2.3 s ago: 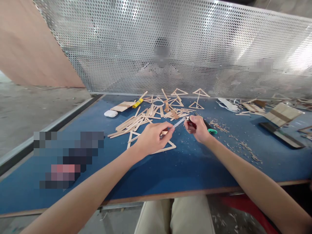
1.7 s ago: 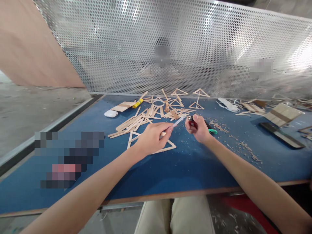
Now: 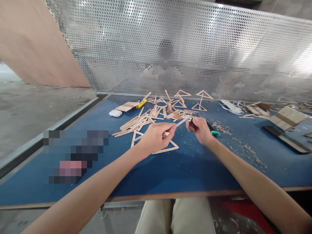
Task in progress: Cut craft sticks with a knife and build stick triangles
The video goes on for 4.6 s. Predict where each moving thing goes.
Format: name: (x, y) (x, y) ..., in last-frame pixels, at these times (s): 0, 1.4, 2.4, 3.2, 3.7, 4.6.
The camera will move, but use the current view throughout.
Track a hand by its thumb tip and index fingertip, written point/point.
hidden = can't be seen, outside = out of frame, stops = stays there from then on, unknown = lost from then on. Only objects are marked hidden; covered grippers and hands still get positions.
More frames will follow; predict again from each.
red lighter: (194, 124) (198, 121) stops
right hand: (193, 118)/(188, 129) (190, 123)/(189, 121) stops

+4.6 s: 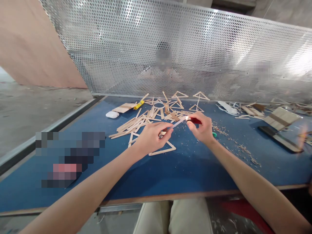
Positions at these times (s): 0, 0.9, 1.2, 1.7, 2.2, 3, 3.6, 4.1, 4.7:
translucent hot glue stick: (175, 125) (175, 126) (175, 125) (175, 125) (174, 125) (178, 143) (176, 123) (187, 127) (189, 130)
red lighter: (195, 121) (195, 121) (195, 121) (195, 121) (194, 121) (188, 132) hidden hidden (182, 130)
short cut craft stick piece: (163, 133) (162, 134) (162, 134) (162, 133) (163, 134) hidden hidden (164, 134) (166, 149)
left hand: (172, 131)/(174, 129) (172, 131)/(174, 129) (172, 131)/(174, 129) (172, 131)/(174, 129) (172, 131)/(174, 129) (174, 140)/(175, 140) (173, 133)/(173, 131) (168, 137)/(168, 138) (166, 147)/(172, 149)
right hand: (188, 123)/(186, 120) (187, 123)/(187, 120) (187, 123)/(187, 121) (187, 123)/(187, 121) (186, 123)/(186, 120) (186, 130)/(181, 133) (179, 136)/(181, 138) (178, 139)/(178, 141) (179, 143)/(177, 144)

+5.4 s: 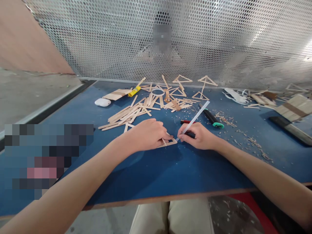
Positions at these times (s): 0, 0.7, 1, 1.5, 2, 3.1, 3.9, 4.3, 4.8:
translucent hot glue stick: (194, 120) (185, 117) (180, 121) (176, 123) (199, 128) (189, 116) stops
short cut craft stick piece: (164, 142) (164, 142) (164, 142) (164, 142) hidden (168, 134) stops
left hand: (162, 138)/(173, 142) (164, 139)/(172, 143) (165, 139)/(171, 143) (165, 139)/(168, 144) (168, 134)/(175, 125) (176, 135)/(178, 136) (174, 137)/(174, 136) (173, 138)/(174, 138) (170, 137)/(174, 139)
right hand: (180, 138)/(179, 138) (179, 135)/(180, 139) (178, 137)/(178, 140) (178, 140)/(179, 142) (198, 117)/(189, 118) (178, 135)/(178, 136) (177, 139)/(176, 139) stops

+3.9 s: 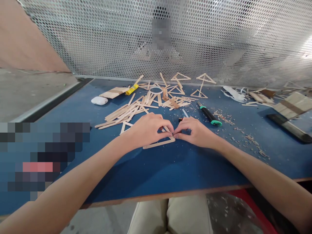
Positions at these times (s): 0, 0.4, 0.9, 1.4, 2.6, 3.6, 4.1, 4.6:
short cut craft stick piece: (166, 131) (165, 131) (165, 133) hidden hidden (169, 145) stops
left hand: (172, 135)/(172, 134) (171, 137)/(171, 136) (168, 135)/(171, 137) (167, 135)/(171, 138) (159, 138)/(149, 129) (156, 142)/(154, 137) (173, 187)/(166, 154) (178, 187)/(169, 154)
right hand: (175, 137)/(174, 137) (174, 137)/(173, 138) (174, 137)/(173, 137) (173, 137)/(173, 138) (178, 127)/(178, 131) (176, 147)/(173, 146) (178, 166)/(173, 146) (173, 173)/(170, 150)

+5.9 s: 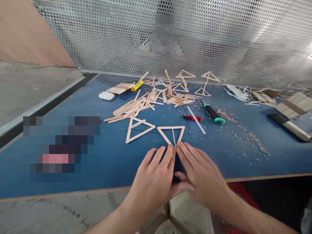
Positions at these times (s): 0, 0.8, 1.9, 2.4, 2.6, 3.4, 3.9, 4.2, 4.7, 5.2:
short cut craft stick piece: (174, 137) (175, 137) (175, 137) (178, 136) (176, 137) (174, 137) (174, 137) (175, 137) (175, 137) (180, 134)
left hand: (192, 181)/(176, 151) (194, 185)/(178, 151) (196, 190)/(178, 149) (194, 186)/(179, 149) (194, 185)/(178, 149) (196, 188)/(177, 150) (194, 187)/(178, 150) (196, 190)/(179, 150) (198, 199)/(177, 150) (174, 166)/(172, 149)
right hand: (178, 171)/(176, 149) (178, 173)/(176, 148) (175, 178)/(176, 149) (175, 177)/(176, 148) (177, 178)/(177, 147) (177, 176)/(176, 149) (175, 178)/(175, 149) (177, 175)/(175, 149) (174, 179)/(175, 149) (187, 169)/(180, 147)

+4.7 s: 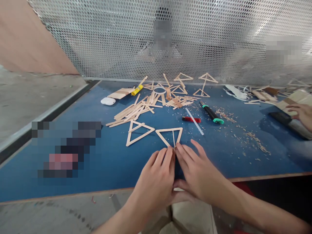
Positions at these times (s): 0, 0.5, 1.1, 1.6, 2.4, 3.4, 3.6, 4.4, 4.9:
left hand: (196, 200)/(176, 152) (172, 168)/(171, 151) (179, 170)/(175, 153) (166, 141)/(169, 141) (173, 114)/(173, 114) (167, 115)/(169, 116) (164, 113)/(166, 115) (176, 117)/(177, 117) (173, 119)/(175, 120)
right hand: (174, 180)/(174, 151) (185, 170)/(178, 148) (192, 164)/(188, 142) (194, 118)/(190, 120) (185, 114)/(183, 115) (178, 123)/(170, 115) (174, 129)/(166, 112) (181, 118)/(177, 113) (180, 119)/(179, 119)

